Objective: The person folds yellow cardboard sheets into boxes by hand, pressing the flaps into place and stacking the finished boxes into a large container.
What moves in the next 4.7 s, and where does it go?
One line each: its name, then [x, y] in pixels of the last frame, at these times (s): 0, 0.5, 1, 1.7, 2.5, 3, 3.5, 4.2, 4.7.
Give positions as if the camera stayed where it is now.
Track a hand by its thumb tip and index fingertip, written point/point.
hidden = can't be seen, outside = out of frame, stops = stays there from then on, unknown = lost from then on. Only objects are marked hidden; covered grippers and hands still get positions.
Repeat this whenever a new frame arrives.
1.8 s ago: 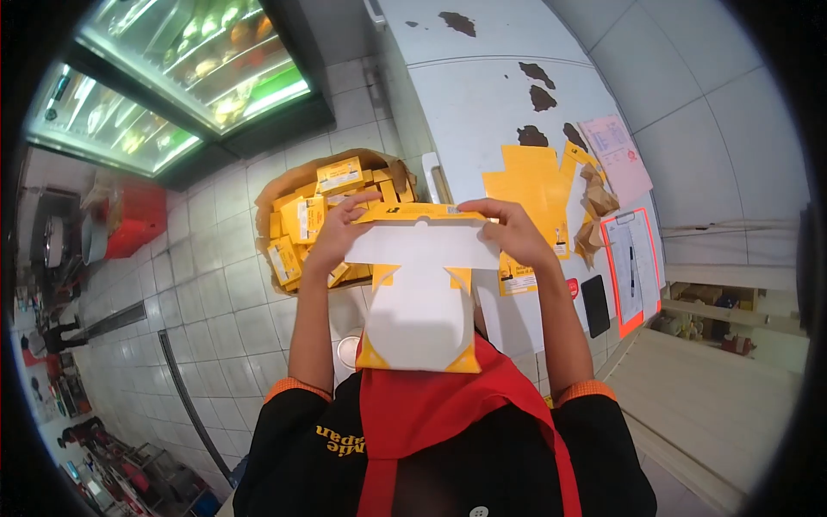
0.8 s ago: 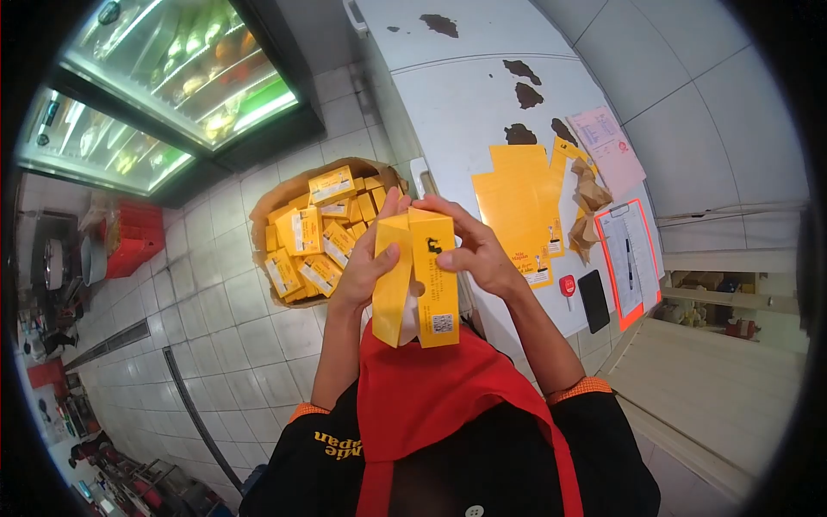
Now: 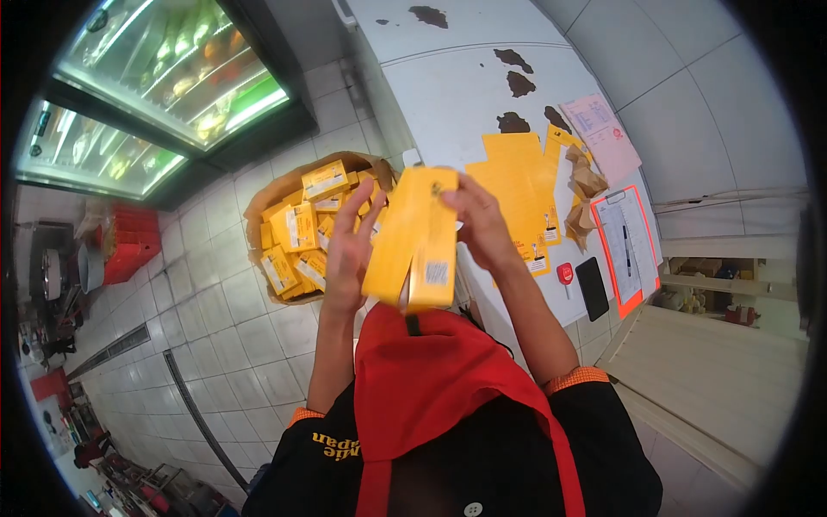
yellow cardboard box: [413, 239] [434, 247] [413, 209] [355, 248] [341, 230] stops
yellow cardboard box: [509, 207] [509, 207] [509, 207] [509, 207] [450, 249] [460, 241] [449, 248] [445, 239] [446, 168]
left hand: [361, 246]/[375, 193] [407, 290]/[404, 278] [415, 285]/[325, 217] [308, 247]/[305, 244] [388, 193]/[433, 197] [422, 208]/[421, 188] [402, 247]/[403, 228] [382, 223]/[378, 211] [402, 250]/[399, 236]
right hand: [446, 196]/[432, 179] [456, 185]/[428, 178] [469, 181]/[459, 173] [450, 228]/[470, 196] [514, 239]/[501, 222] [501, 216]/[494, 193] [482, 262]/[481, 231] [476, 268]/[483, 227] [485, 256]/[480, 232]

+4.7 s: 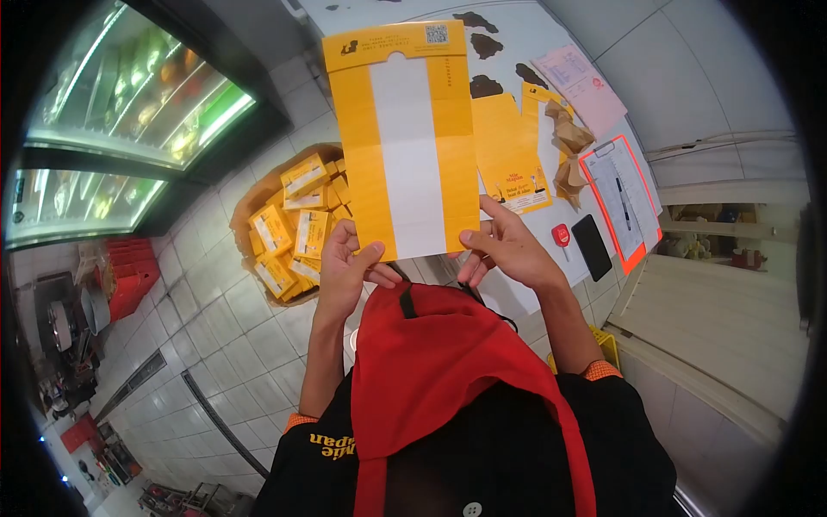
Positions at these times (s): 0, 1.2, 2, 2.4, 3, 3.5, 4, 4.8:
yellow cardboard box: [406, 149] [408, 171] [391, 176] [341, 234] [380, 222] [357, 176] [390, 207] [398, 229]
left hand: [378, 241]/[374, 226] [399, 226]/[389, 217] [370, 234]/[350, 194] [365, 211]/[367, 201] [371, 215]/[375, 208] [341, 198]/[321, 182] [354, 213]/[343, 195] [366, 247]/[364, 227]
right hand: [464, 235]/[457, 209] [447, 191]/[468, 164] [463, 179]/[470, 177] [424, 175]/[427, 173] [439, 166]/[441, 165] [435, 212]/[444, 181] [440, 199]/[444, 161] [450, 220]/[450, 192]

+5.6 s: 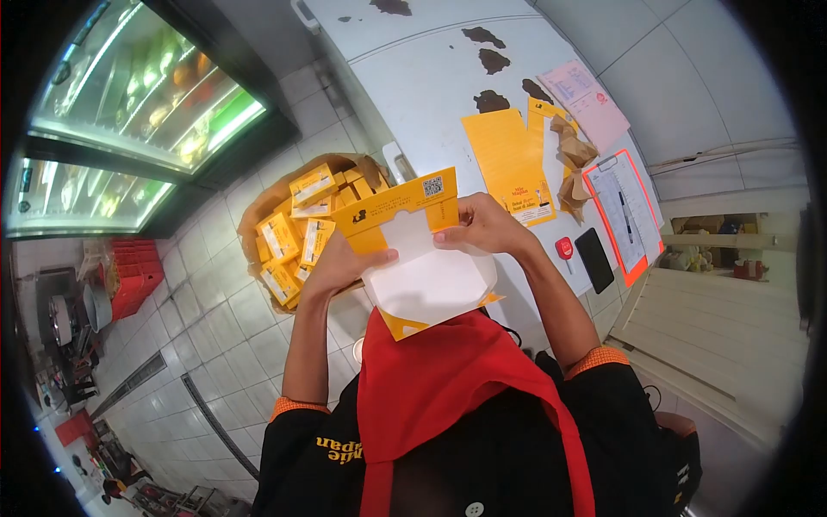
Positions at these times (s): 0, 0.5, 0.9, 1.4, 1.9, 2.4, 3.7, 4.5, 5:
yellow cardboard box: [416, 255] [417, 262] [418, 268] [426, 272] [428, 279] [416, 298] [414, 246] [415, 208] [415, 248]
left hand: [398, 259]/[386, 219] [398, 262]/[393, 223] [403, 263]/[391, 224] [397, 248]/[360, 201] [392, 237]/[371, 197] [363, 260]/[372, 230] [369, 214]/[385, 181] [420, 256]/[358, 209] [356, 242]/[360, 233]
right hand: [442, 239]/[439, 228] [432, 248]/[436, 242] [433, 224]/[449, 168] [450, 242]/[460, 199] [451, 246]/[454, 201] [475, 247]/[446, 222] [430, 227]/[430, 174] [453, 185]/[460, 172] [440, 222]/[447, 205]

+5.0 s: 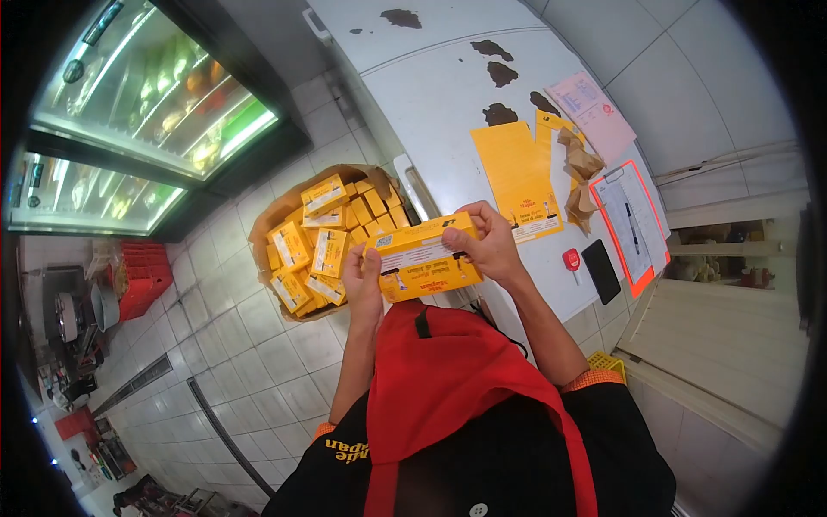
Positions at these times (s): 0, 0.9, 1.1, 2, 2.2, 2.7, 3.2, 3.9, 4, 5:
yellow cardboard box: [424, 258] [291, 261] stops
yellow cardboard box: [517, 180] [515, 176] [530, 165] [487, 247] [481, 247] [467, 243] [466, 284] [461, 175] [458, 179] [432, 223]
left hand: [366, 251]/[370, 243] [388, 252]/[378, 240] [401, 243]/[395, 229] [446, 226]/[447, 205] [436, 221]/[435, 206] [419, 243]/[421, 220] [421, 253]/[424, 243] [422, 240]/[420, 215] [419, 238]/[420, 219] [406, 234]/[385, 203]
right hand: [448, 233]/[455, 217] [551, 218]/[560, 214] [563, 209]/[566, 203] [525, 200]/[528, 182] [510, 230]/[506, 215] [500, 253]/[493, 227] [499, 256]/[490, 235] [499, 242]/[490, 227] [501, 241]/[488, 232] [465, 232]/[474, 196]

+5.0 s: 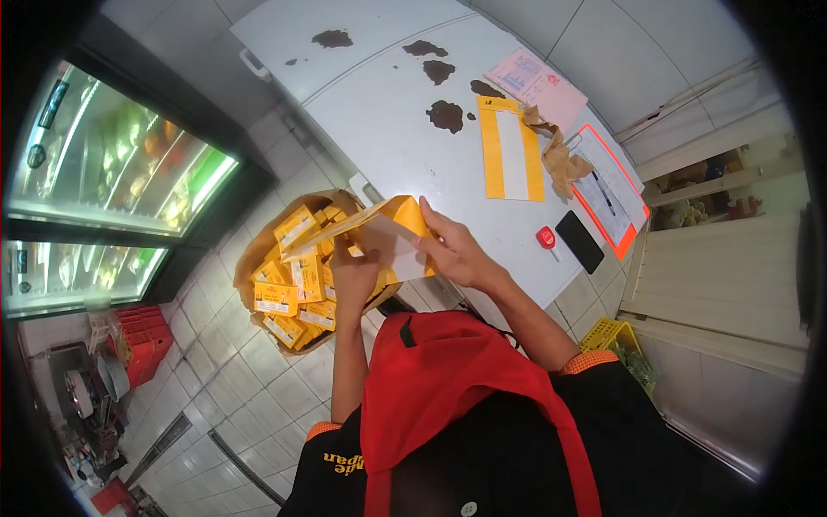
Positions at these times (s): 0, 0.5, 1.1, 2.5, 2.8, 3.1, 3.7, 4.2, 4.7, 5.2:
yellow cardboard box: [385, 237] [382, 219] [349, 266] [397, 216] [391, 244] [395, 254] [405, 284] stops
left hand: [371, 251]/[345, 226] [371, 265]/[352, 234] [349, 258]/[352, 250] [393, 274]/[388, 278] [374, 256]/[331, 230] [359, 268]/[347, 252] [369, 300]/[363, 289] [380, 287]/[370, 257] [376, 284]/[367, 260] [375, 284]/[364, 261]
right hand: [422, 237]/[425, 199] [442, 224]/[451, 227] [412, 221]/[409, 215] [429, 207]/[438, 180] [433, 232]/[438, 224] [442, 245]/[445, 244] [447, 263]/[440, 255] [440, 265]/[428, 257] [438, 263]/[427, 251] [430, 263]/[423, 244]

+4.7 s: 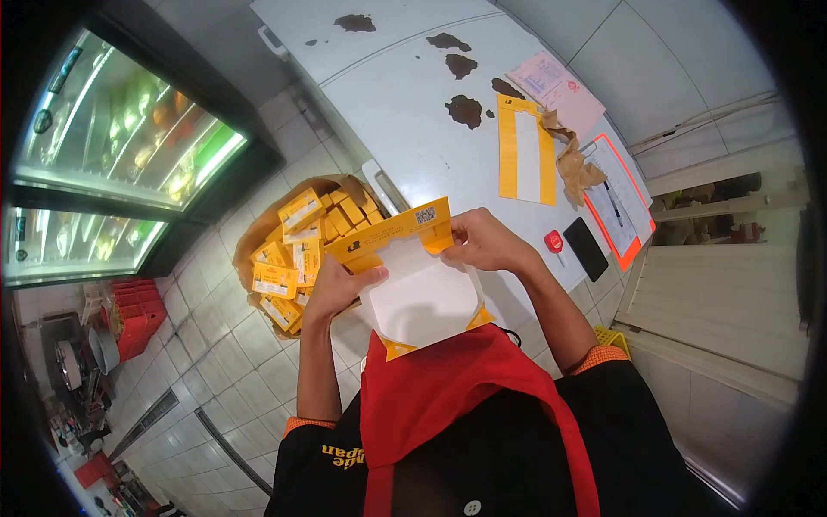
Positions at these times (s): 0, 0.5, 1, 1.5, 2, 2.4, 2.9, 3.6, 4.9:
yellow cardboard box: [413, 278] [416, 282] [411, 283] [411, 280] [418, 288] [416, 285] [420, 282] [423, 295] [412, 244]
left hand: [386, 273]/[377, 248] [385, 273]/[375, 249] [374, 265]/[367, 250] [375, 272]/[368, 255] [391, 283]/[381, 257] [386, 281]/[378, 256] [390, 278]/[383, 257] [383, 264]/[349, 214] [382, 213]/[387, 179]
right hand: [450, 257]/[439, 244] [444, 256]/[437, 236] [455, 248]/[452, 237] [449, 253]/[446, 241] [446, 264]/[446, 254] [455, 267]/[449, 252] [458, 261]/[447, 222] [459, 250]/[455, 208] [429, 252]/[422, 171]

